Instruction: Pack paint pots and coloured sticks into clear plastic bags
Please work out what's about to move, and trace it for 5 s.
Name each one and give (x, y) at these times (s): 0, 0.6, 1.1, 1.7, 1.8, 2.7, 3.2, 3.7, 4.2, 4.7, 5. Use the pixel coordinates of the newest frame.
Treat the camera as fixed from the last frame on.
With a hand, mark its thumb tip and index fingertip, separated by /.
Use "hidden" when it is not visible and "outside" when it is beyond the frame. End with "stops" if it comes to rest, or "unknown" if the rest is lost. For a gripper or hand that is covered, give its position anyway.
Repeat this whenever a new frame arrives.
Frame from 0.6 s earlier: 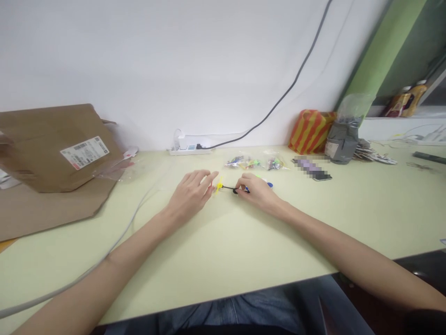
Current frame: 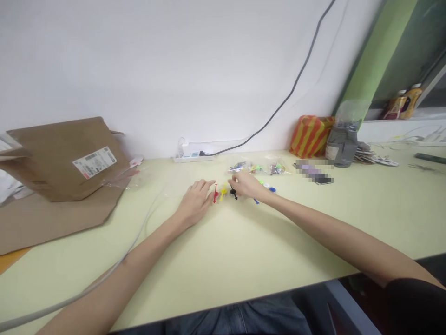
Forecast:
blue paint pot: (272, 190) (273, 188) (287, 200) (243, 213) (244, 207) (241, 202) stops
blue stick: (256, 201) (256, 201) (256, 201) (256, 201) (256, 201) (247, 177) (245, 188) (239, 184) (242, 191) (240, 196) (241, 196)
left hand: (213, 192)/(217, 184) (230, 211)/(243, 198) (228, 211)/(242, 197) (225, 209)/(242, 195) (225, 209)/(243, 197) (223, 206)/(239, 189) (227, 201)/(227, 208) (227, 198)/(219, 212) (232, 202)/(218, 216) (231, 202)/(223, 214) (230, 205)/(223, 216)
right hand: (233, 181)/(236, 189) (269, 182)/(271, 180) (283, 202)/(287, 200) (238, 211)/(247, 213) (240, 204)/(248, 207) (245, 184)/(246, 190) (238, 193)/(240, 199) (244, 181)/(244, 189) (242, 184)/(253, 193) (246, 193)/(257, 199) (247, 194)/(258, 201)

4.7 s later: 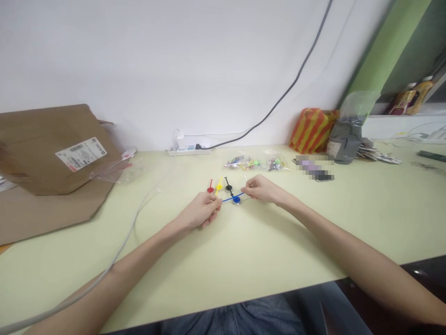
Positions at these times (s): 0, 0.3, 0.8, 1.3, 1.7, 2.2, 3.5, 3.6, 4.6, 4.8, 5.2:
blue paint pot: (236, 200) (236, 200) (236, 200) (236, 200) (236, 200) (236, 200) (236, 200) (236, 200) hidden hidden (236, 185)
blue stick: (233, 197) (235, 198) (237, 197) (238, 196) (238, 198) (238, 198) (236, 199) (237, 198) (243, 195) (245, 188) (236, 184)
right hand: (242, 191)/(253, 197) (243, 192)/(254, 199) (244, 192)/(256, 199) (245, 191)/(257, 198) (243, 195)/(256, 201) (244, 195)/(254, 201) (240, 196)/(252, 200) (240, 197)/(252, 201) (250, 203)/(250, 202) (249, 193)/(247, 190) (242, 188)/(238, 185)

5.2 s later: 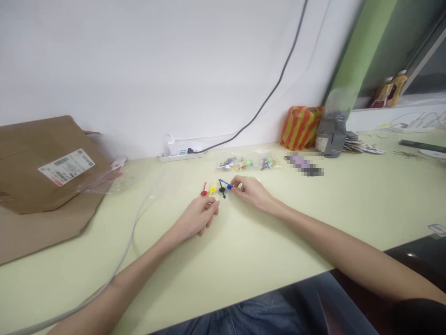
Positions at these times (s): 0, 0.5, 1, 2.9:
left hand: (221, 202)/(216, 216) (217, 199)/(213, 212) (196, 189)/(199, 187) unknown
right hand: (235, 189)/(231, 187) (237, 191)/(228, 181) stops

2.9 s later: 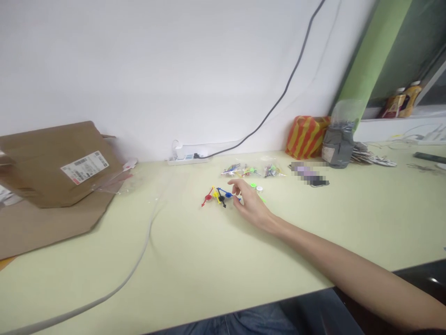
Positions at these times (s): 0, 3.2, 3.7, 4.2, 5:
right hand: (238, 198)/(228, 186) (209, 241)/(203, 244) (216, 230)/(215, 234) (224, 214)/(217, 217) (260, 182)/(262, 185)

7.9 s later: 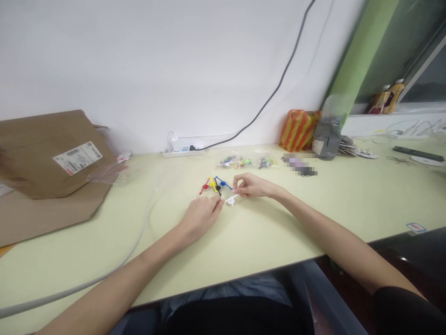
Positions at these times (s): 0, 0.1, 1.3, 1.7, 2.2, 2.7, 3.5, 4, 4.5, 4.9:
white paint pot: (231, 202) (231, 202) (231, 202) (231, 202) (231, 202) (231, 201) (224, 190) stops
white stick: (231, 198) (232, 198) (231, 199) (231, 200) (231, 200) (231, 199) (223, 190) (221, 190) (224, 190) (224, 190)
left hand: (222, 201)/(218, 211) (221, 201)/(218, 211) (222, 205)/(217, 213) (221, 205)/(216, 210) (214, 208)/(218, 208) (223, 208)/(218, 211) (213, 193)/(213, 195) (210, 189)/(212, 191) (210, 194)/(214, 192) (209, 195)/(214, 192)
right hand: (231, 193)/(238, 191) (231, 194)/(238, 193) (234, 193)/(241, 199) (234, 196)/(247, 200) (236, 200)/(245, 202) (231, 204)/(232, 202) (226, 188)/(228, 187) (223, 189)/(224, 188) (240, 173)/(233, 170) (250, 171)/(249, 169)

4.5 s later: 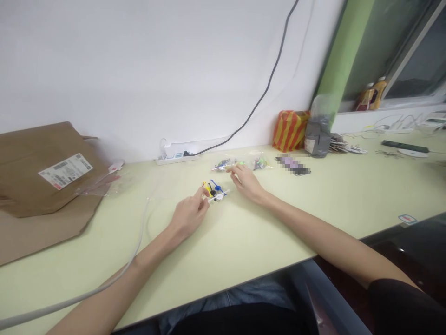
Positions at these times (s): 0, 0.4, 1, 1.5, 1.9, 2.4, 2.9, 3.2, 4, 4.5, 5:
green paint pot: (242, 178) (242, 177) (226, 205) (225, 212) (222, 215) stops
green stick: hidden hidden hidden hidden (241, 183) (238, 190) (229, 197) (224, 202) (224, 208) (221, 209) (220, 212)
left hand: (205, 201)/(210, 198) (204, 201)/(209, 198) (205, 200)/(210, 200) (215, 214)/(228, 208) (212, 212)/(224, 210) (206, 206)/(218, 205) (206, 206)/(217, 204) (217, 208)/(218, 205) (214, 204)/(212, 218) (215, 210)/(209, 228) (215, 212)/(198, 222)
right hand: (234, 176)/(227, 174) (245, 174)/(244, 172) (226, 205)/(228, 200) (246, 186)/(245, 188) (249, 188)/(247, 189) (250, 196)/(249, 196) (244, 205)/(239, 207) (234, 200)/(228, 206) (225, 205)/(235, 208) (223, 206)/(239, 208) (224, 208)/(240, 209)

